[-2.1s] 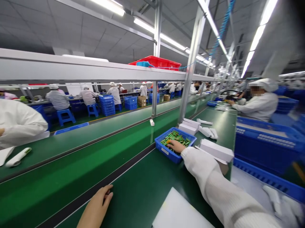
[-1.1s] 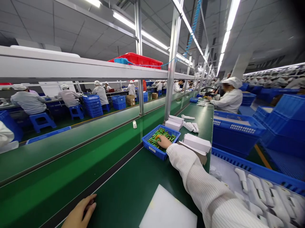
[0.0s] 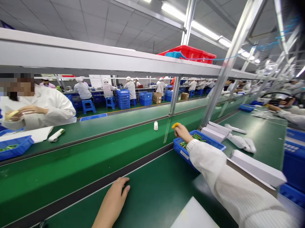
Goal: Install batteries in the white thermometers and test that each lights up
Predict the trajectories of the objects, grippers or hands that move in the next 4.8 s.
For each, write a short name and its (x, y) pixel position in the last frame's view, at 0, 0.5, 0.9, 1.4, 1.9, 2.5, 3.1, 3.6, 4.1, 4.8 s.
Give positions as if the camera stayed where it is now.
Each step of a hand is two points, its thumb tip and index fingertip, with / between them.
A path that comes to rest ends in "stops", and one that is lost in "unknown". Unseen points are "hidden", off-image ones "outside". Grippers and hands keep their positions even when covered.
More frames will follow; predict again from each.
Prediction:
white thermometer: (156, 126) (152, 126) (131, 142) (97, 188) (81, 201) (78, 211) (69, 211) (82, 193) (92, 187) (100, 199)
green battery: hidden hidden hidden (138, 193) (117, 212) (98, 225) (89, 227) hidden hidden hidden
green battery: hidden hidden hidden (144, 175) (140, 197) (121, 219) (115, 211) (105, 195) hidden hidden
left hand: (129, 184)/(130, 179) (128, 182)/(131, 177) (124, 174)/(120, 156) (85, 172)/(105, 177) (60, 182)/(78, 189) (50, 197)/(89, 211) (38, 201)/(65, 195) (64, 203)/(67, 173) (81, 191)/(87, 166) outside/(99, 177)
right hand: (171, 128)/(172, 128) (148, 129)/(150, 128) (134, 136)/(133, 136) (125, 168)/(126, 175) (118, 196)/(118, 202) outside/(100, 226) (115, 192)/(112, 201) (100, 222)/(94, 190) (107, 198)/(103, 189) (105, 205)/(113, 218)

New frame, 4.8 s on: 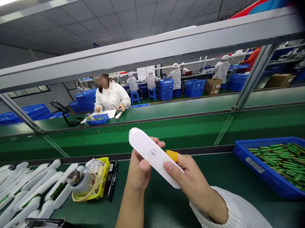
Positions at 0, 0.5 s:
left hand: (140, 167)/(157, 142) (137, 161)/(155, 140)

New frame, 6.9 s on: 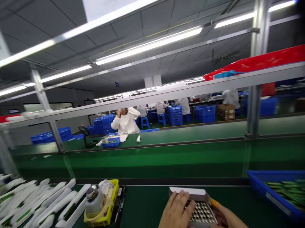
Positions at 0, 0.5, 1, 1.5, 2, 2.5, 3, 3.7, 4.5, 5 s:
white cardboard box of batteries: (196, 210) (191, 206) (188, 204) (189, 203) (188, 201) stops
small cream-handled knife: hidden hidden outside outside outside (220, 217) (205, 223) (207, 220) (249, 212) (258, 199)
pair of green batteries: hidden hidden hidden hidden hidden (188, 194) (193, 199) (202, 212) (224, 216) hidden
left hand: (193, 227)/(195, 203) (184, 218)/(183, 193) (182, 220)/(179, 192) (180, 205)/(184, 206) (184, 202)/(184, 206) (184, 191)/(182, 185) (190, 202)/(186, 190) (201, 218)/(196, 212) (186, 199)/(187, 197) (179, 206)/(183, 205)
right hand: (208, 221)/(196, 200) (280, 206)/(278, 200) (259, 204)/(252, 201) outside outside (220, 210)/(214, 225) (199, 219)/(191, 217) (207, 219)/outside (230, 206)/(233, 207) (240, 194)/(247, 200)

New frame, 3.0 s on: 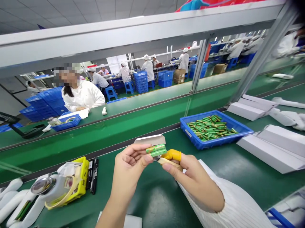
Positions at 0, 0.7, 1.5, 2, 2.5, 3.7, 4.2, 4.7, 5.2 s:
small cream-handled knife: (165, 162) (166, 159) (192, 141) (195, 130) (173, 147) hidden hidden hidden (187, 135)
pair of green batteries: (156, 150) (163, 155) (177, 150) hidden hidden hidden hidden hidden hidden
pair of green batteries: hidden hidden hidden hidden hidden (159, 150) (158, 150) (164, 157) (176, 138)
left hand: (153, 154)/(150, 145) (163, 160)/(158, 157) (151, 150)/(151, 148) (147, 154)/(150, 152) (148, 152)/(150, 151) (157, 149)/(156, 146) (164, 156)/(156, 153) (167, 158)/(168, 152) (147, 148)/(147, 144)
right hand: (161, 162)/(155, 162) (167, 160)/(169, 174) (182, 142)/(183, 141) (187, 131)/(189, 133) (166, 145)/(165, 147) unknown

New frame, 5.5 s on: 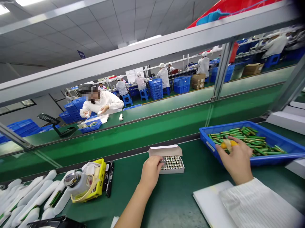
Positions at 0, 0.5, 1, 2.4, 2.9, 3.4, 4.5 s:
small cream-handled knife: (228, 145) (199, 155) (182, 162) hidden (192, 163) (188, 164) (216, 148)
pair of green batteries: hidden hidden (167, 165) (174, 172) (184, 168) (183, 176) hidden
left hand: (161, 163)/(165, 161) (166, 170)/(167, 168) (168, 163)/(166, 160) (181, 176)/(175, 171) unknown
right hand: (218, 143)/(223, 149) (192, 155)/(192, 152) (180, 167)/(185, 178) unknown

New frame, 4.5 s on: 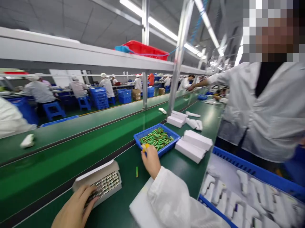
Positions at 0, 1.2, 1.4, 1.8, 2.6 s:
small cream-handled knife: (144, 149) hidden hidden (108, 195) (110, 191)
pair of green batteries: hidden hidden hidden (97, 188) (105, 187)

